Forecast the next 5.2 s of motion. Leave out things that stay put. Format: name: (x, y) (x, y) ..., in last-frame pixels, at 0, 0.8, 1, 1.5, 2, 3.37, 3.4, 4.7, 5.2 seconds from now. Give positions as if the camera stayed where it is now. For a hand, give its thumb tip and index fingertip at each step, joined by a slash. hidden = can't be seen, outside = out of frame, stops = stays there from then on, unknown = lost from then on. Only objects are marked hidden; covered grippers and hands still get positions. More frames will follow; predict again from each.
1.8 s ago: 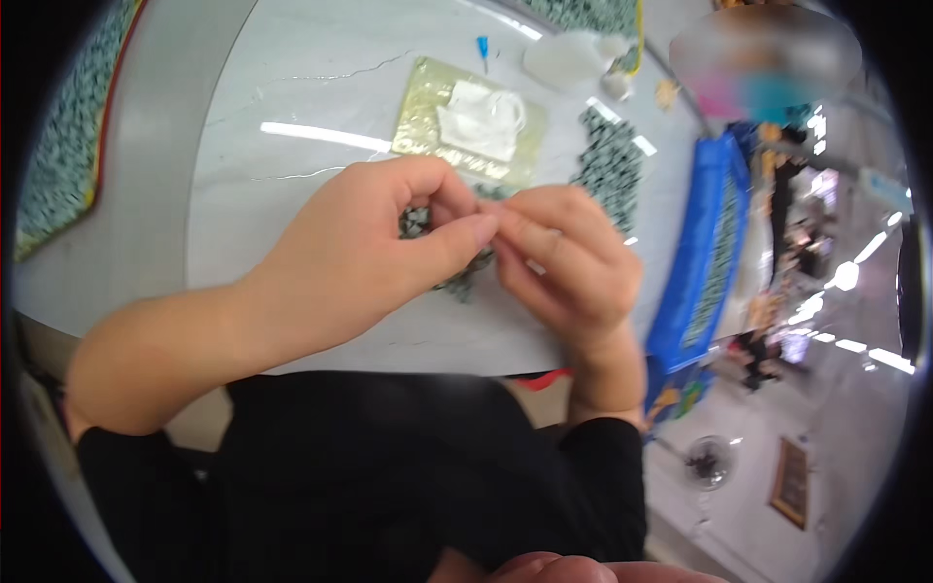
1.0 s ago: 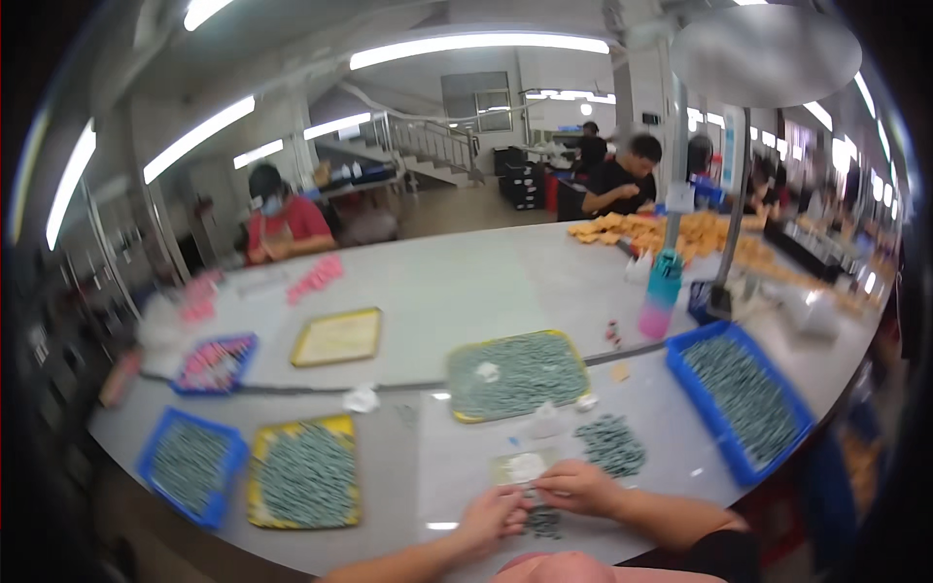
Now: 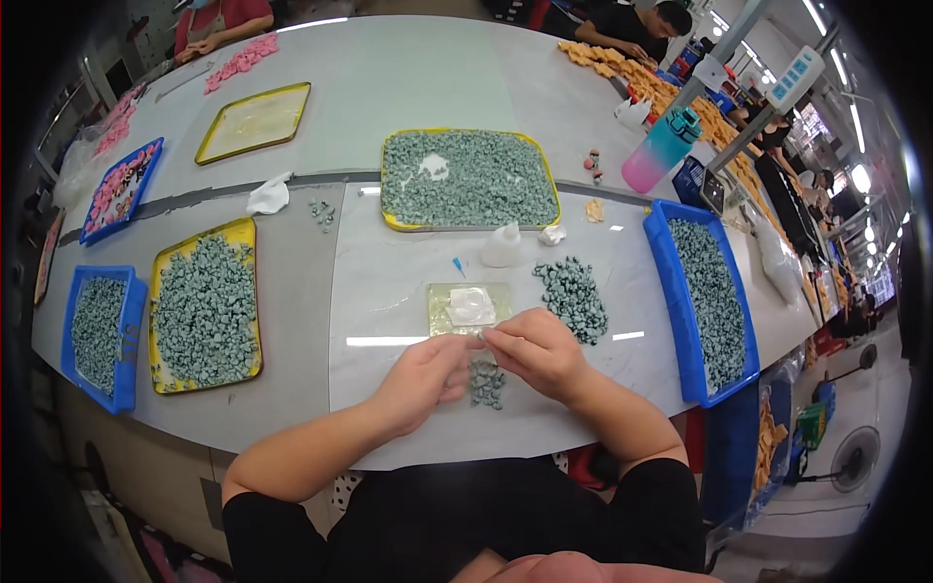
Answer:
small grey-green plastic part: (480, 334) (483, 295) (475, 292) (469, 292) (476, 296) (440, 331) (440, 330) hidden hidden
left hand: (464, 343)/(480, 355) (443, 331)/(461, 327) (438, 323)/(456, 322) (435, 322)/(439, 318) (427, 319)/(435, 319) (425, 321)/(429, 347) (426, 321)/(429, 347) (449, 336)/(461, 342) (455, 336)/(465, 355)
right hand: (497, 354)/(491, 332) (504, 315)/(494, 295) (496, 313)/(484, 292) (488, 311)/(476, 292) (485, 298)/(482, 304) (450, 343)/(444, 328) (450, 343)/(444, 328) (480, 352)/(469, 328) (473, 347)/(458, 328)

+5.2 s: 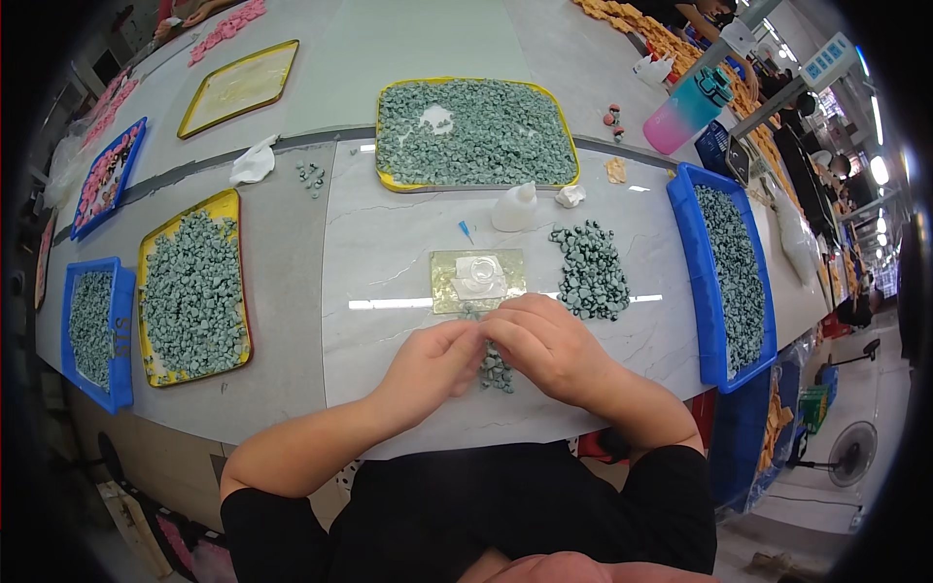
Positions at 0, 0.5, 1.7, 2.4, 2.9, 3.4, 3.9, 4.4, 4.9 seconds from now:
small grey-green plastic part: (487, 338) (488, 347) (505, 272) (503, 283) (476, 313) (461, 325) hidden hidden hidden
left hand: (480, 329)/(491, 349) (475, 330)/(485, 367) (463, 321)/(472, 313) (462, 314)/(477, 314) (449, 300)/(437, 344) (445, 306)/(441, 351) (448, 316)/(443, 355) (430, 308)/(449, 309) (455, 317)/(473, 328)
right hand: (501, 343)/(486, 328) (501, 356)/(494, 338) (515, 282)/(510, 270) (512, 292)/(508, 284) (491, 331)/(485, 315) (477, 344)/(470, 328) (510, 296)/(501, 280) (554, 247)/(538, 228) (483, 325)/(476, 308)

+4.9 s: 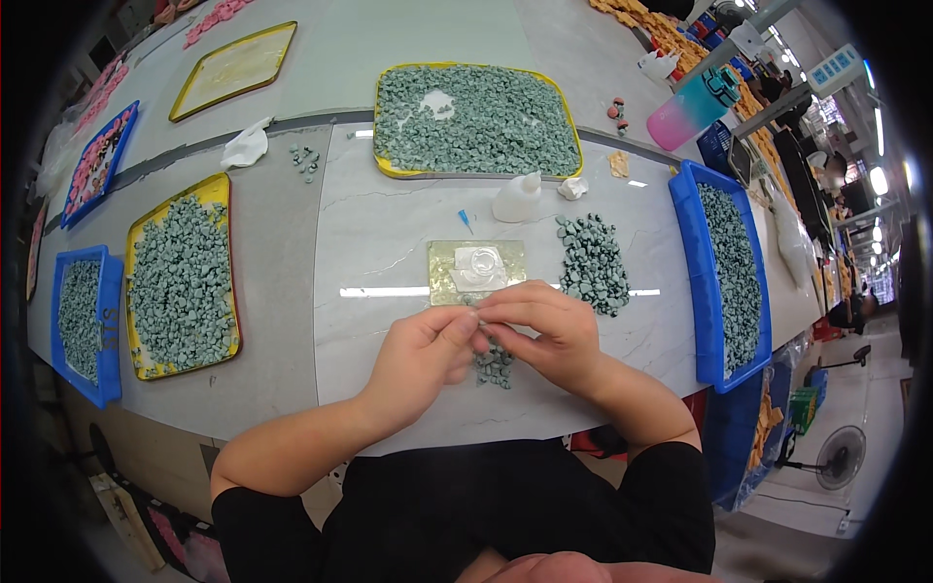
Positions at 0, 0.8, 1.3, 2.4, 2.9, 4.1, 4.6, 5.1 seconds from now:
small grey-green plastic part: (475, 313) (497, 265) (494, 269) (467, 320) (473, 322) hidden hidden hidden
left hand: (465, 318)/(484, 329) (463, 314)/(469, 308) (449, 305)/(456, 311) (450, 308)/(449, 342) (462, 321)/(452, 341) (471, 317)/(481, 333) (460, 313)/(476, 313) (464, 314)/(475, 314)
right hand: (494, 326)/(489, 309) (516, 286)/(511, 268) (506, 289)/(502, 274) (475, 336)/(470, 326) (484, 333)/(481, 319) (491, 326)/(488, 311) (515, 299)/(505, 282) (515, 291)/(500, 266)

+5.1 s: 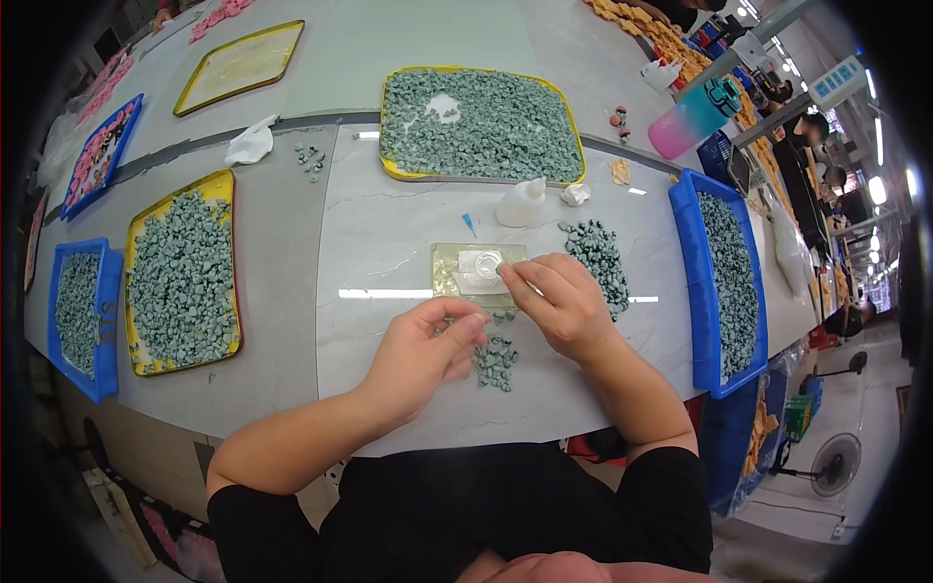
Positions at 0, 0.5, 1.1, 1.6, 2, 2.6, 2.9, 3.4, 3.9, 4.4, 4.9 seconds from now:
small grey-green plastic part: (499, 270) (512, 283) (493, 311) (479, 326) (480, 327) (488, 323) (489, 323) (564, 224) hidden hidden hidden
left hand: (474, 318)/(484, 317) (467, 308)/(473, 311) (463, 302)/(468, 336) (463, 312)/(465, 335) (465, 322)/(461, 341) (475, 330)/(478, 343) (477, 332)/(478, 344) (477, 336)/(486, 341) (475, 319)/(491, 322) (471, 314)/(483, 337) (479, 322)/(493, 328)
right hand: (522, 296)/(509, 272) (523, 288)/(518, 291) (504, 325)/(503, 308) (489, 347)/(488, 327) (485, 339)/(483, 326) (492, 334)/(491, 316) (498, 332)/(496, 319) (574, 233)/(571, 219) (552, 264)/(553, 245) (503, 341)/(498, 324) (507, 334)/(499, 311)

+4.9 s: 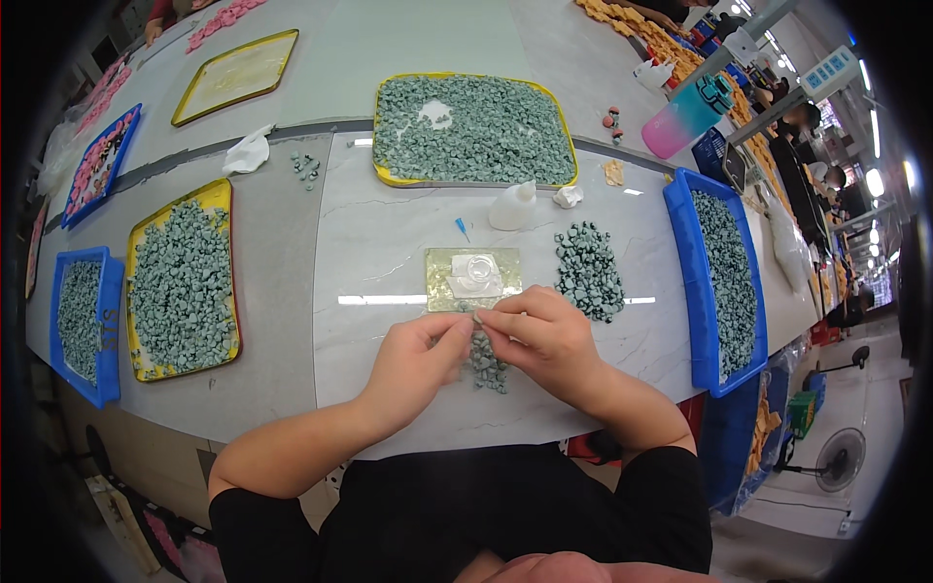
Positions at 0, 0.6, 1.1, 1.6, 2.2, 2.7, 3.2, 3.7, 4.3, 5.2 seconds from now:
small grey-green plastic part: (475, 316) (491, 270) (488, 274) (473, 307) (455, 322) (452, 330) hidden hidden hidden hidden
left hand: (466, 326)/(481, 332) (460, 319)/(460, 310) (444, 310)/(449, 306) (437, 303)/(435, 341) (437, 309)/(437, 347) (441, 328)/(435, 351) (462, 330)/(450, 353) (426, 303)/(433, 287) (464, 325)/(480, 344) (451, 313)/(463, 310)
right hand: (495, 337)/(485, 314) (515, 295)/(502, 270) (504, 292)/(499, 276) (481, 318)/(479, 312) (468, 336)/(466, 326) (461, 341)/(454, 329) (542, 264)/(530, 246) (556, 257)/(547, 242) (488, 324)/(481, 307) (504, 292)/(494, 274)

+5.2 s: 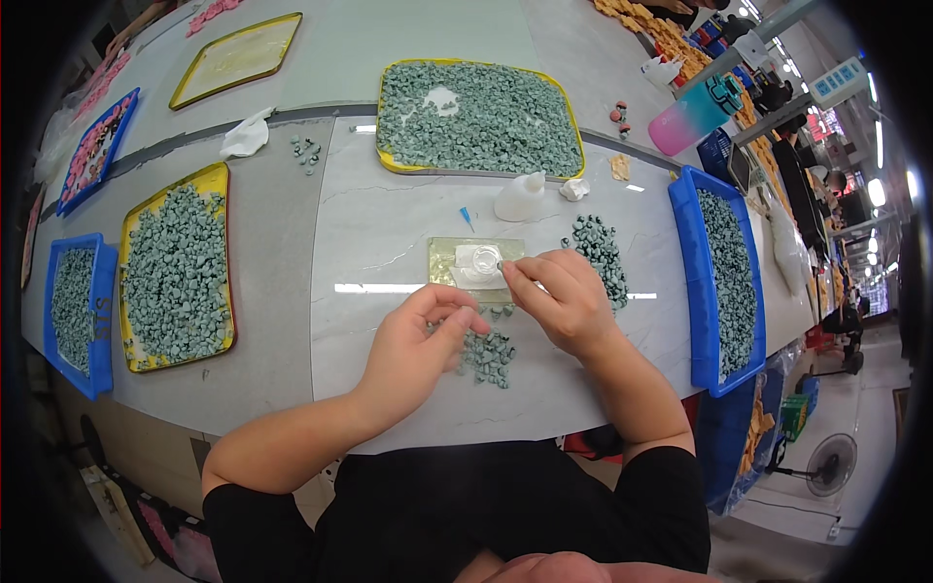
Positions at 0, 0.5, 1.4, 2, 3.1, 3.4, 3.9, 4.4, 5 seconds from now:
small grey-green plastic part: (500, 265) (498, 267) (481, 312) (463, 325) hidden hidden hidden hidden hidden
small grey-green plastic part: hidden hidden hidden hidden hidden hidden (486, 308) (508, 267) (501, 264)
left hand: (467, 311)/(478, 307) (459, 305)/(463, 297) (453, 299)/(439, 339) (448, 302)/(448, 344) (449, 303)/(454, 290) (460, 304)/(474, 303) (483, 315)/(493, 315) (474, 320)/(485, 298) (467, 311)/(471, 304)
right hand: (519, 288)/(512, 270) (514, 284)/(511, 270) (491, 325)/(491, 313) (478, 336)/(472, 329) (566, 243)/(569, 232) (542, 268)/(542, 250) (510, 324)/(498, 304) (524, 294)/(516, 271) (521, 287)/(514, 266)

